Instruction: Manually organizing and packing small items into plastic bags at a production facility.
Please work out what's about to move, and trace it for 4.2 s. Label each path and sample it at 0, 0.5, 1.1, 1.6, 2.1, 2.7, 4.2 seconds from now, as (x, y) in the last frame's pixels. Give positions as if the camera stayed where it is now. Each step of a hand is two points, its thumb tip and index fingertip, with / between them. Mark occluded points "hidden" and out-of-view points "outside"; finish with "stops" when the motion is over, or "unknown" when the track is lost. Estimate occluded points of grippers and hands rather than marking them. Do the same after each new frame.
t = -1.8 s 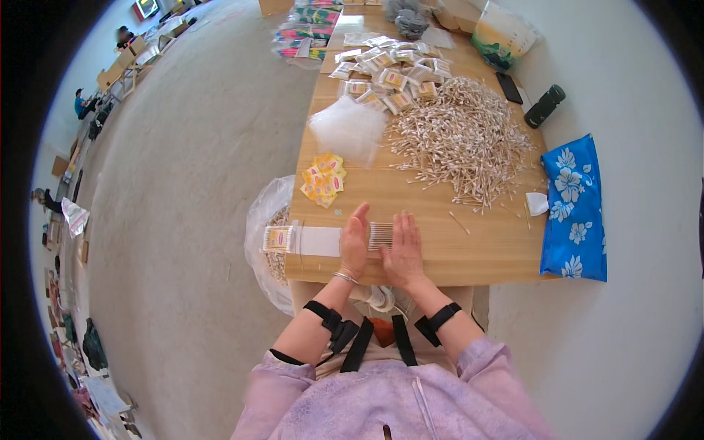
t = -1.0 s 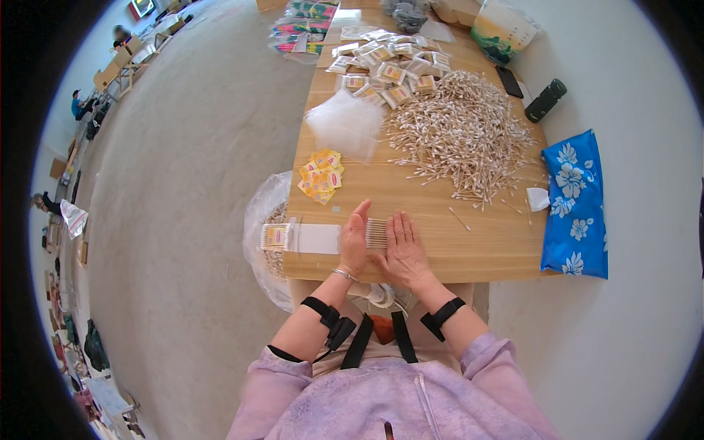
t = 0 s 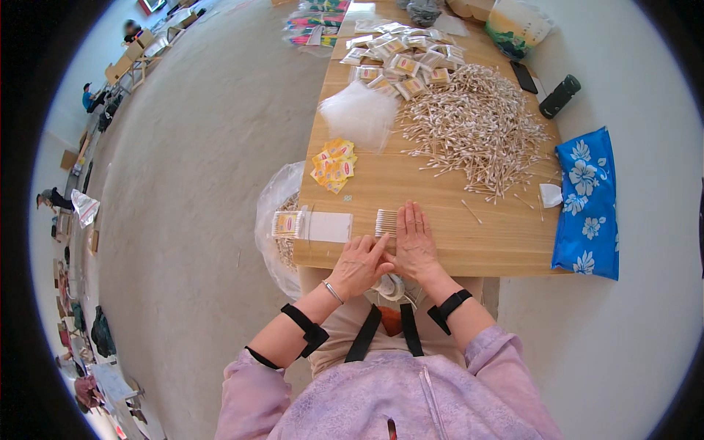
left hand: (389, 265)/(388, 234) (397, 266)/(389, 229) (400, 263)/(388, 224) (383, 257)/(379, 229) (390, 261)/(386, 232) (394, 256)/(386, 225) (391, 246)/(383, 212)

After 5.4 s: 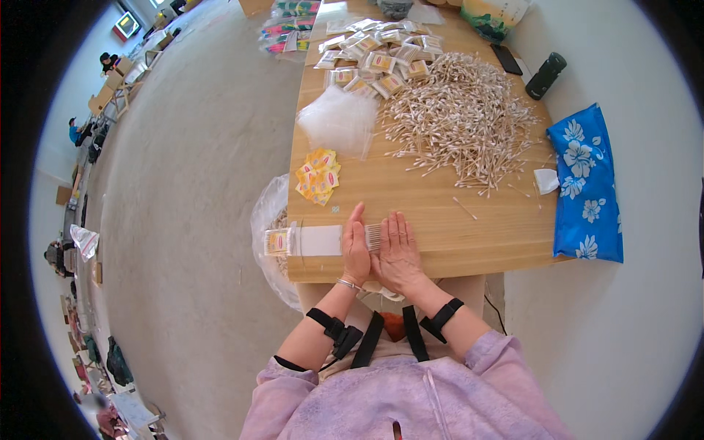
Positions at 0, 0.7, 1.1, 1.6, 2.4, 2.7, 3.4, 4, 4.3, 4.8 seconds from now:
row of cotton swabs: (374, 236) (349, 233) (329, 236) (329, 240) (311, 241) (305, 241) (304, 241) (301, 240) hidden hidden
left hand: (357, 220)/(361, 206) (332, 214)/(341, 202) (307, 222)/(319, 208) (306, 222)/(320, 209) (275, 232)/(265, 219) (279, 231)/(288, 223) (278, 232)/(288, 226) (270, 227)/(281, 217) stops
right hand: (372, 256)/(388, 219) (343, 253)/(359, 219) (327, 254)/(343, 218) (326, 260)/(341, 222) unknown

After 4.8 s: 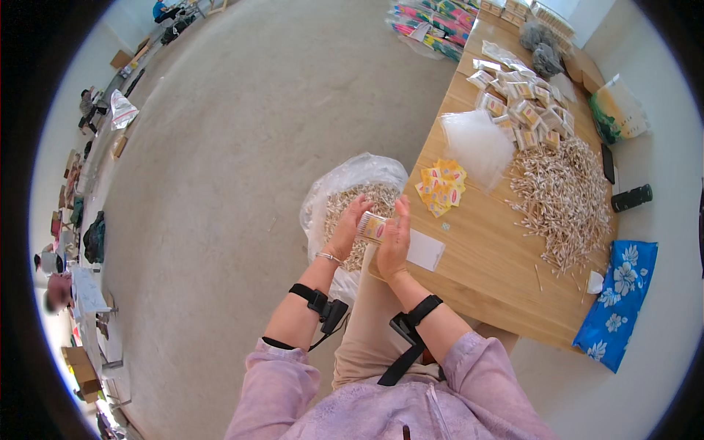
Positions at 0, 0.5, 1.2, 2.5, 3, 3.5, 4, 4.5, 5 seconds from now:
swab packet with yellow label: (373, 228) (376, 226) (373, 225) (368, 225) (371, 225) (369, 220) (341, 211) (406, 243) (477, 311)
left hand: (357, 201)/(371, 200) (372, 210)/(377, 206) (362, 226)/(366, 237) (375, 232)/(376, 238) (367, 213)/(371, 216) (378, 214)/(381, 221) (331, 194)/(334, 202) (411, 231)/(415, 238) (484, 320)/(491, 313)
right hand: (389, 221)/(395, 201) (385, 222)/(394, 201) (386, 227)/(389, 205) (381, 221)/(382, 204) (379, 223)/(382, 205) (379, 222)/(385, 203) (364, 211)/(383, 191) (426, 224)/(425, 225) (471, 294)/(467, 276)

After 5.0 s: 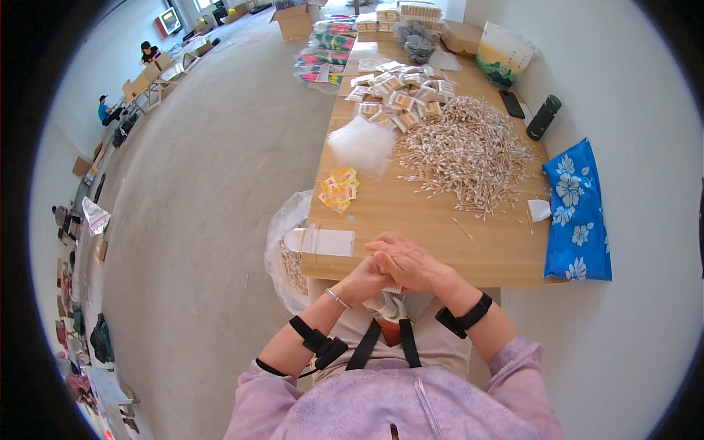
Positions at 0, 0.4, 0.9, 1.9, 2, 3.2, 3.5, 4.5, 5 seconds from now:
swab packet with yellow label: (386, 271) (374, 259) (375, 258) (389, 264) (390, 263) (396, 259) stops
left hand: (404, 280)/(411, 272) (394, 270)/(400, 264) (394, 270)/(397, 268) (399, 278)/(404, 270) (399, 276)/(404, 268) (393, 258)/(392, 259) (394, 263)/(393, 256) stops
right hand: (379, 259)/(372, 247) (391, 260)/(386, 249) (388, 262)/(392, 260) (397, 253)/(398, 251) (398, 250)/(399, 249) (402, 257)/(402, 261) (402, 262)/(402, 258) (413, 264)/(407, 253) (401, 264)/(399, 254)

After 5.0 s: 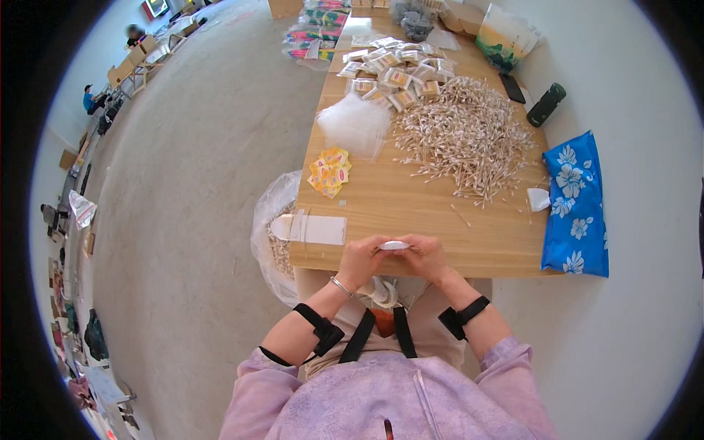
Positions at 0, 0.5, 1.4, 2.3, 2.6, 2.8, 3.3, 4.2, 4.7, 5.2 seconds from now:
left hand: (389, 251)/(388, 239) (388, 247)/(389, 236) (385, 256)/(392, 243) (383, 246)/(388, 240) (388, 242)/(385, 236) (387, 239)/(385, 239) (386, 238)/(384, 234) (385, 237)/(384, 232) (391, 238)/(389, 232) (390, 233)/(387, 235)
right hand: (395, 252)/(394, 241) (397, 249)/(395, 233) (406, 251)/(401, 240) (406, 248)/(403, 241) (401, 241)/(403, 234) (401, 238)/(401, 238) (395, 237)/(397, 233) (401, 237)/(402, 231) stops

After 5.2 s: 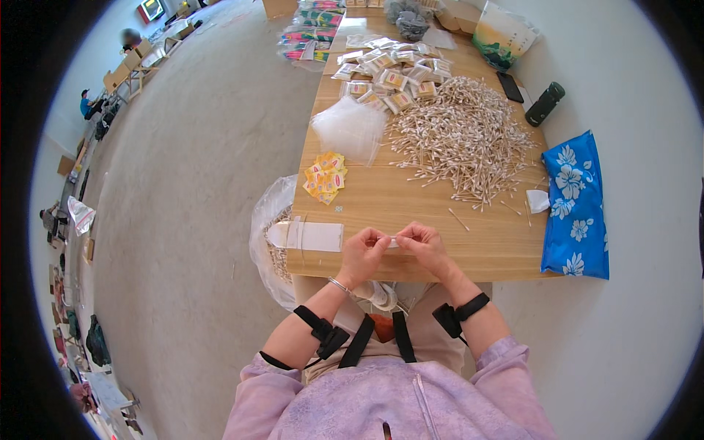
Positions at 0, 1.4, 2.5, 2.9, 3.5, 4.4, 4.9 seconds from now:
swab packet with yellow label: (393, 242) (395, 244) (395, 241) (393, 243) (401, 114) hidden hidden
empty clear plastic bag: hidden hidden hidden hidden hidden (375, 143) (348, 200)
left hand: (387, 239)/(384, 240) (387, 249)/(384, 240) (383, 249)/(391, 242) (386, 246)/(388, 241) (347, 234)/(346, 229) (357, 243)/(356, 238) (344, 229)/(331, 223)
right hand: (398, 239)/(396, 239) (397, 247)/(395, 238) (410, 247)/(402, 235) (404, 242)/(401, 235) (424, 132)/(421, 139) (384, 146)/(390, 140) (355, 195)/(357, 199)

